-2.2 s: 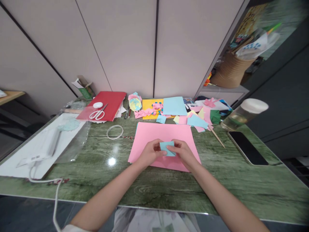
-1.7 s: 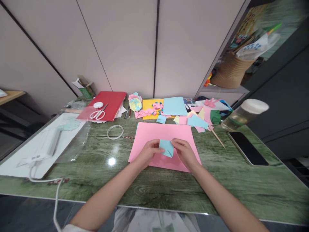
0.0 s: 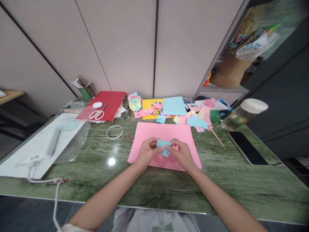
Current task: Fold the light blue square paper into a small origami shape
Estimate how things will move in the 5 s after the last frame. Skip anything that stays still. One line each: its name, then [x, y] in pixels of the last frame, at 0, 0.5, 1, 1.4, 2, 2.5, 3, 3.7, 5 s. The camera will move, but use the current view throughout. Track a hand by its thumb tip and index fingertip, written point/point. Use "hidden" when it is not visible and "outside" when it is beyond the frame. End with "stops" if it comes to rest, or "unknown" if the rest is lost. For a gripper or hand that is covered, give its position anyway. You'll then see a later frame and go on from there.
folded light blue origami paper: [164, 147] [165, 147] [164, 146] [166, 148] [168, 151] [170, 154] [169, 154] [163, 147] [167, 151]
left hand: [165, 148]/[162, 144] [165, 148]/[163, 144] [164, 145]/[163, 144] [163, 144]/[163, 146] [167, 150]/[167, 145] [168, 152]/[167, 145] [167, 150]/[166, 146] [161, 145]/[161, 137] [162, 145]/[162, 142]
right hand: [167, 146]/[169, 150] [176, 138]/[168, 144] [167, 149]/[165, 146] [169, 146]/[166, 146] [167, 145]/[168, 148] [169, 144]/[170, 147] [170, 143]/[172, 148] [167, 154]/[164, 140] [169, 143]/[170, 145]

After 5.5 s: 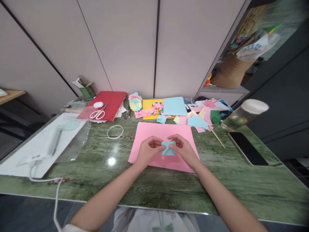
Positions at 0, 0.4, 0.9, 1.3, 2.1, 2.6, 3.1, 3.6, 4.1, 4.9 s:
left hand: [166, 147]/[162, 142] [164, 146]/[161, 141] [164, 147]/[161, 142] [165, 149]/[161, 143] [165, 148]/[162, 143] [164, 147]/[161, 142] [164, 146]/[160, 142] [163, 145]/[159, 141] [160, 141]/[161, 143] [160, 140]/[160, 143]
right hand: [169, 145]/[169, 141] [167, 147]/[166, 146] [168, 146]/[169, 148] [169, 145]/[171, 148] [174, 141]/[173, 146] [168, 146]/[165, 147] [166, 150]/[164, 151] [164, 153]/[163, 155] [165, 153]/[163, 149] [166, 149]/[166, 146]

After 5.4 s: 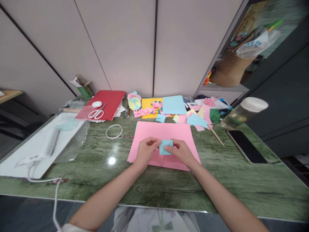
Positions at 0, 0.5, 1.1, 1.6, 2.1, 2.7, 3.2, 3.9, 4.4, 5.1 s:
left hand: [161, 142]/[161, 142] [166, 147]/[162, 139] [167, 148]/[163, 143] [166, 148]/[163, 144] [166, 148]/[163, 143] [166, 148]/[163, 140] [164, 146]/[162, 139] [160, 146]/[162, 139] [165, 146]/[162, 140] [165, 146]/[162, 139]
right hand: [166, 146]/[166, 148] [168, 144]/[167, 145] [168, 144]/[169, 147] [167, 145]/[170, 149] [171, 142]/[171, 147] [168, 144]/[170, 148] [171, 141]/[172, 145] [173, 140]/[174, 144] [166, 146]/[168, 149] [170, 143]/[170, 146]

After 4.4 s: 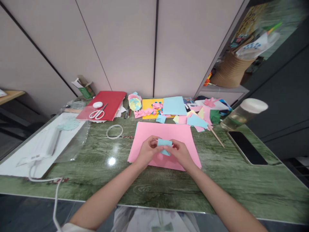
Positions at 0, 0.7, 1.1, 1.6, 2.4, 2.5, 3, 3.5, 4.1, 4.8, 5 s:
left hand: [165, 147]/[162, 141] [165, 146]/[162, 139] [162, 146]/[160, 139] [165, 148]/[163, 141] [162, 146]/[160, 140] [162, 146]/[160, 141] [159, 145]/[160, 138] [161, 148]/[164, 139] [164, 146]/[163, 146] [162, 143]/[160, 147] [162, 143]/[160, 146]
right hand: [166, 146]/[168, 149] [170, 143]/[170, 147] [173, 141]/[172, 145] [168, 146]/[171, 149] [173, 142]/[173, 145] [174, 142]/[173, 144] [173, 141]/[171, 144] [170, 143]/[168, 146] [169, 144]/[167, 147] [168, 145]/[168, 150] [167, 145]/[168, 151]

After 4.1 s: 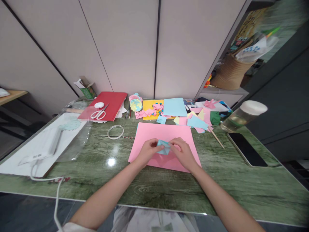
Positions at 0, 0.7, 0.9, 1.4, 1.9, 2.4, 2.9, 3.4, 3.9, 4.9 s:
left hand: [164, 147]/[164, 146] [163, 144]/[161, 148] [162, 144]/[161, 147] [160, 141]/[157, 144] [159, 141]/[155, 144] [161, 141]/[162, 138] [164, 144]/[165, 143] [163, 145]/[162, 148] [161, 143]/[160, 147] [161, 140]/[165, 149]
right hand: [170, 145]/[168, 148] [169, 146]/[169, 151] [168, 145]/[169, 151] [161, 158]/[161, 149] [163, 155]/[161, 150] [170, 146]/[170, 148] [168, 145]/[170, 143] [167, 145]/[169, 149] [167, 155]/[163, 144] [165, 149]/[167, 150]

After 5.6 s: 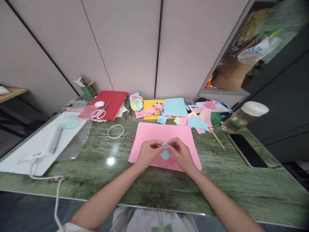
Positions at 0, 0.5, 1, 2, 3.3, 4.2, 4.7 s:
left hand: [167, 147]/[167, 145] [167, 147]/[165, 145] [167, 148]/[166, 146] [167, 149]/[165, 149] [163, 145]/[161, 146] stops

